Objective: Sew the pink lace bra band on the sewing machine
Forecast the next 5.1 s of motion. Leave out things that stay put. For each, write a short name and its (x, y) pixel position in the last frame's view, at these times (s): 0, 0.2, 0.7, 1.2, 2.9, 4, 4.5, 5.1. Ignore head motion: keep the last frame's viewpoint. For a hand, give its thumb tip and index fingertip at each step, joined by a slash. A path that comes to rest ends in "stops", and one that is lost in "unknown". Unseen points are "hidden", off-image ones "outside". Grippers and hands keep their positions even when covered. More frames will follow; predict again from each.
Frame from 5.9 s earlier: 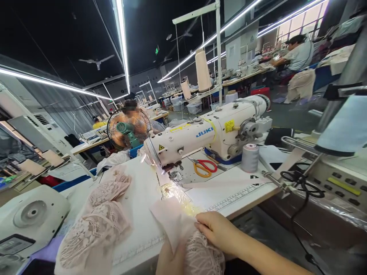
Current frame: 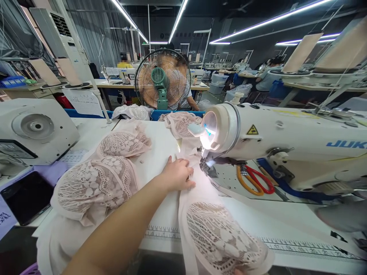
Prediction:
pink lace bra: (209, 222) (209, 221) (194, 226) (192, 219) (181, 208) (181, 205) (183, 204) (182, 200)
left hand: (195, 185)/(191, 177) (192, 181)/(189, 174) (211, 192)/(201, 195) (218, 202)/(205, 186) (203, 215)/(197, 201) (199, 197)/(198, 194) (196, 191)/(200, 193) (197, 185)/(199, 185)

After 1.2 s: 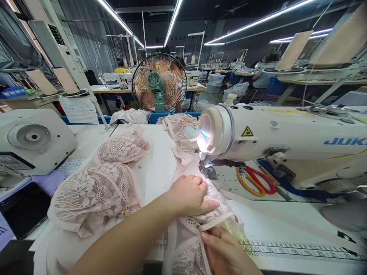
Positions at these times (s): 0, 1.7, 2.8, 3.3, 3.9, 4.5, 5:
pink lace bra: (192, 225) (182, 213) (181, 210) (183, 209) (183, 205) (181, 198) (180, 195)
left hand: (219, 206)/(205, 189) (204, 220)/(197, 206) (199, 201)/(198, 199) (196, 195)/(200, 197) (197, 189)/(199, 188) (191, 184)/(198, 184) (182, 175)/(191, 169)
right hand: (203, 231)/(191, 210) (219, 201)/(212, 197) (213, 205)/(210, 205) (218, 206)/(212, 206) (210, 196)/(203, 184) (213, 201)/(207, 193) (213, 200)/(206, 193)

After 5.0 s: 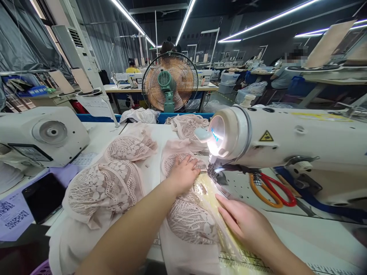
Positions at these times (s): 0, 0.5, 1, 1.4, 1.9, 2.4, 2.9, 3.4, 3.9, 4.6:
pink lace bra: (186, 197) (189, 192) (191, 194) (194, 193) (195, 191) (194, 191) (193, 189) (191, 187) (192, 182) (194, 161)
left hand: (190, 176)/(199, 171) (208, 191)/(208, 195) (191, 189)/(200, 178) (196, 198)/(202, 182) (199, 193)/(204, 180) (204, 195)/(205, 190) (202, 191)/(205, 187) (195, 180)/(198, 179) (203, 222)/(198, 183) (187, 185)/(191, 157)
right hand: (222, 206)/(215, 197) (236, 198)/(224, 190) (215, 209)/(229, 231) (220, 207)/(213, 195) (220, 203)/(212, 193) (219, 201)/(213, 190) (219, 198)/(212, 188) (221, 198)/(213, 190) (227, 206)/(217, 205) (226, 203)/(212, 182)

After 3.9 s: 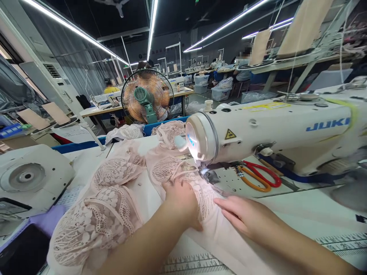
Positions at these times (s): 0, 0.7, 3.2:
pink lace bra: (186, 191) (184, 168) (179, 157)
left hand: (205, 233)/(192, 190) (182, 196)/(180, 165) (213, 215)/(205, 202)
right hand: (224, 207)/(215, 208) (223, 204)/(206, 185) (225, 207)/(211, 197)

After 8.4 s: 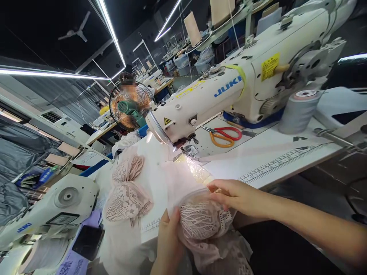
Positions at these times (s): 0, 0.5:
pink lace bra: (204, 228) (215, 222)
left hand: (178, 209)/(180, 199) (201, 202)/(208, 209)
right hand: (213, 194)/(218, 197) (211, 195)/(226, 195)

